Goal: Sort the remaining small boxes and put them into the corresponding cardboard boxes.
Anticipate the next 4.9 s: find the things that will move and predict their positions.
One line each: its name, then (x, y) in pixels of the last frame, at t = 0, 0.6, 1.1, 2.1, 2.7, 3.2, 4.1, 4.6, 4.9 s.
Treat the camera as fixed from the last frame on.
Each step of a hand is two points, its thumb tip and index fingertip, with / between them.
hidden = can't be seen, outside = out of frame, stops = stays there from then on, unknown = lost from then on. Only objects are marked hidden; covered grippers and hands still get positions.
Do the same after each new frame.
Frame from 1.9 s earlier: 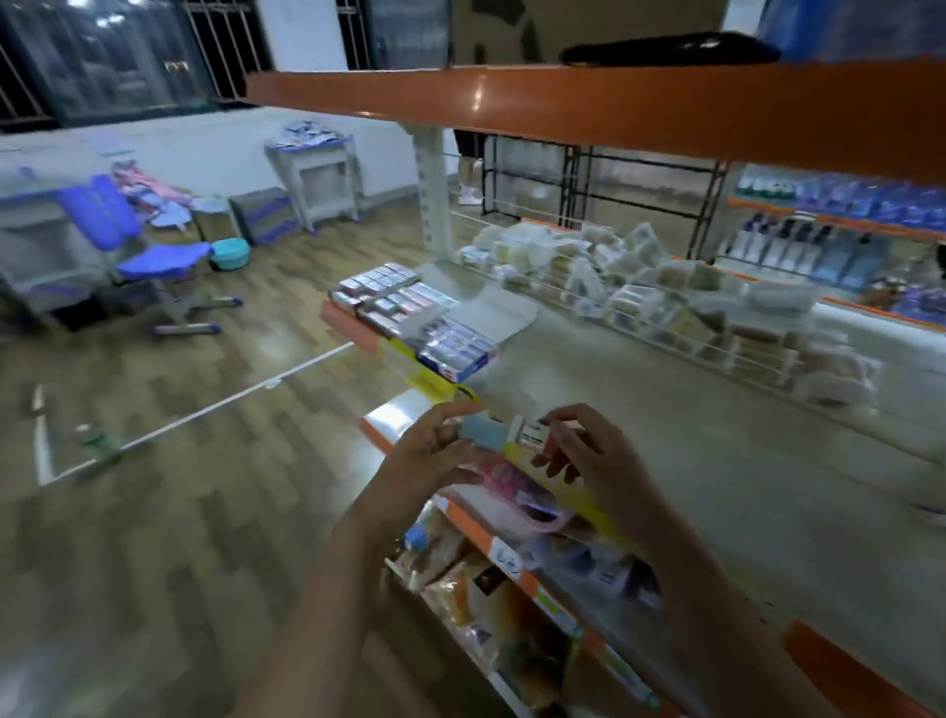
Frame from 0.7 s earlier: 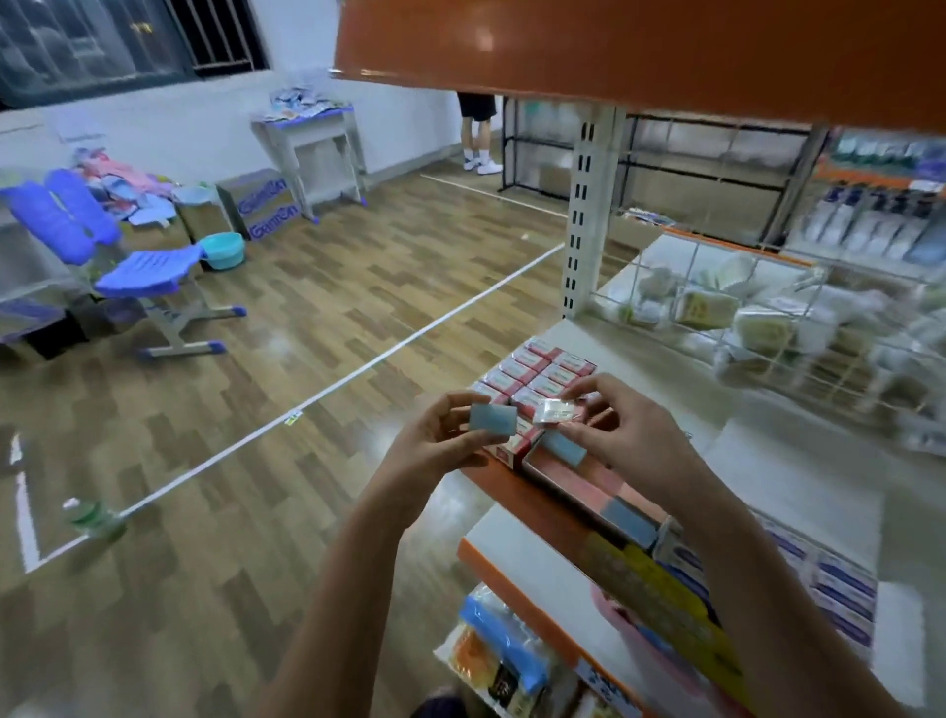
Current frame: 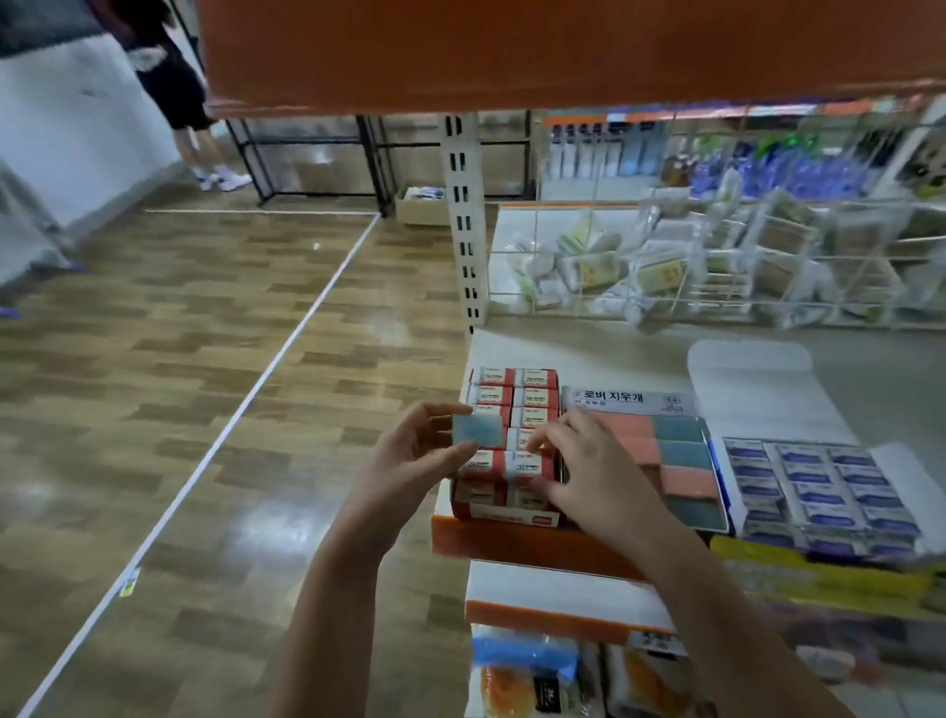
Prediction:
light blue eraser: (477, 429) (609, 468) (613, 476) (587, 470) stops
left hand: (472, 446)/(469, 415) (654, 477)/(648, 442) (648, 477)/(638, 451) outside outside outside outside outside outside
right hand: (515, 471)/(521, 435) (706, 440)/(719, 412) (705, 452)/(710, 442) outside outside outside outside outside outside

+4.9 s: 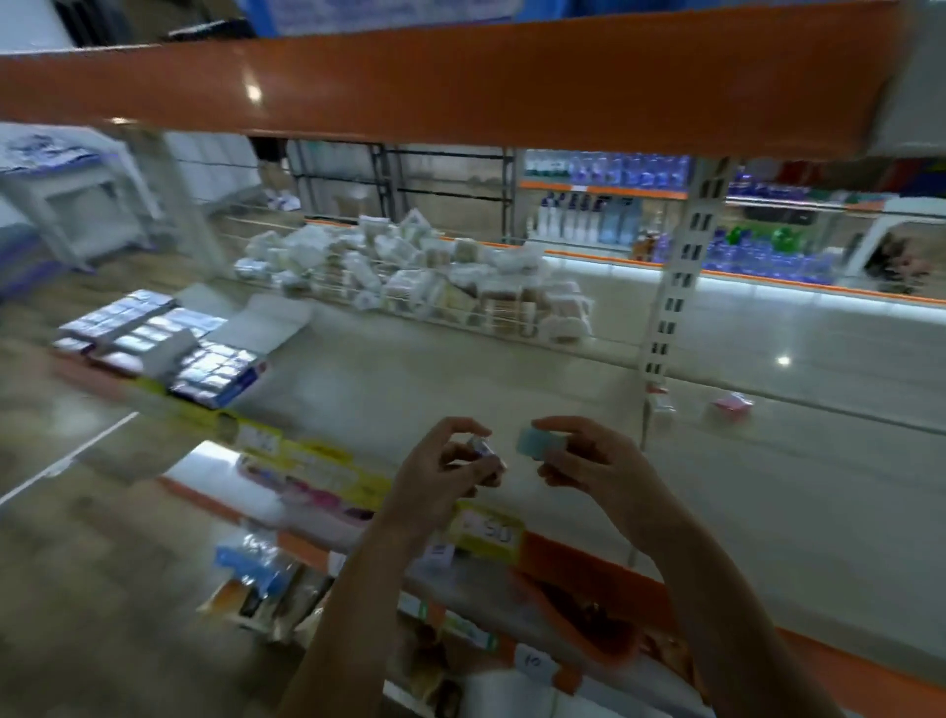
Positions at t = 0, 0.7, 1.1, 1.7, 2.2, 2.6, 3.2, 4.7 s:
small blue and white eraser box: (485, 450) (60, 458) (19, 378) (38, 311) (38, 282) (59, 284) (144, 341) hidden
light blue eraser: (540, 443) (165, 427) (112, 355) (115, 343) (114, 347) (111, 349) (111, 349) hidden
left hand: (495, 455)/(490, 437) (100, 477)/(93, 448) (64, 388)/(49, 370) (68, 324)/(64, 309) (76, 300)/(71, 284) (102, 308)/(92, 290) (173, 362)/(189, 347) (316, 436)/(345, 418)
right hand: (544, 456)/(533, 428) (146, 446)/(146, 413) (101, 367)/(98, 345) (99, 347)/(116, 332) (101, 345)/(115, 339) (120, 332)/(134, 328) (246, 364)/(273, 352) (321, 473)/(361, 450)

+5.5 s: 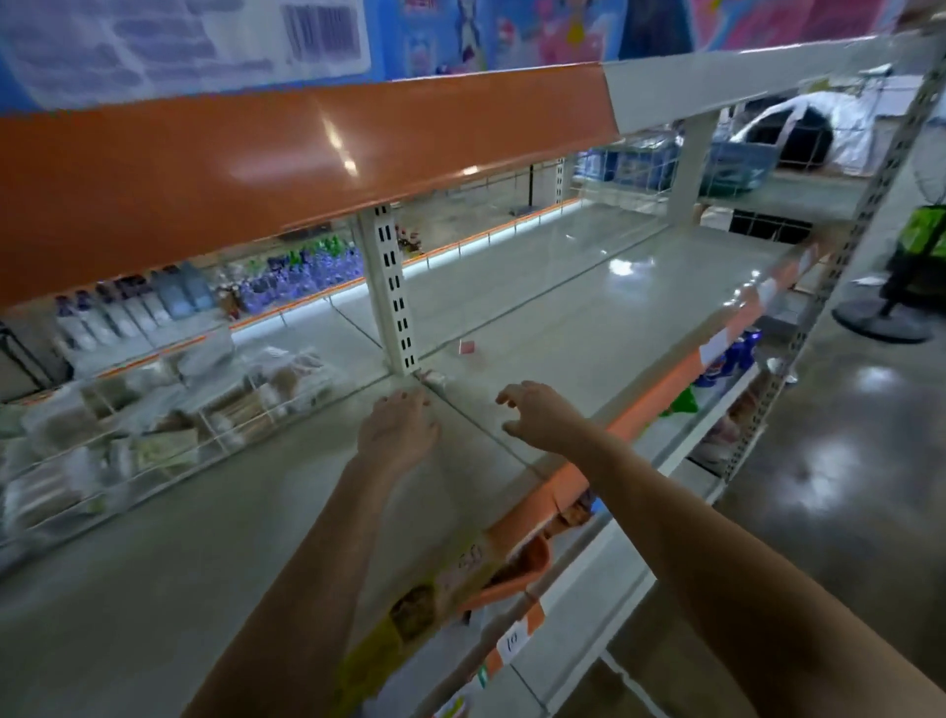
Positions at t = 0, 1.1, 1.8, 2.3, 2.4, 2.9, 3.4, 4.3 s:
small red and white eraser box: (433, 379) (436, 382) (376, 508) outside hidden hidden hidden hidden
small red and white eraser box: (466, 348) (474, 349) (416, 452) outside outside hidden hidden hidden
left hand: (435, 420)/(427, 399) (445, 374)/(428, 388) (377, 526)/(362, 496) outside unknown
right hand: (505, 422)/(499, 397) (472, 346)/(478, 348) (417, 432)/(405, 446) outside outside unknown

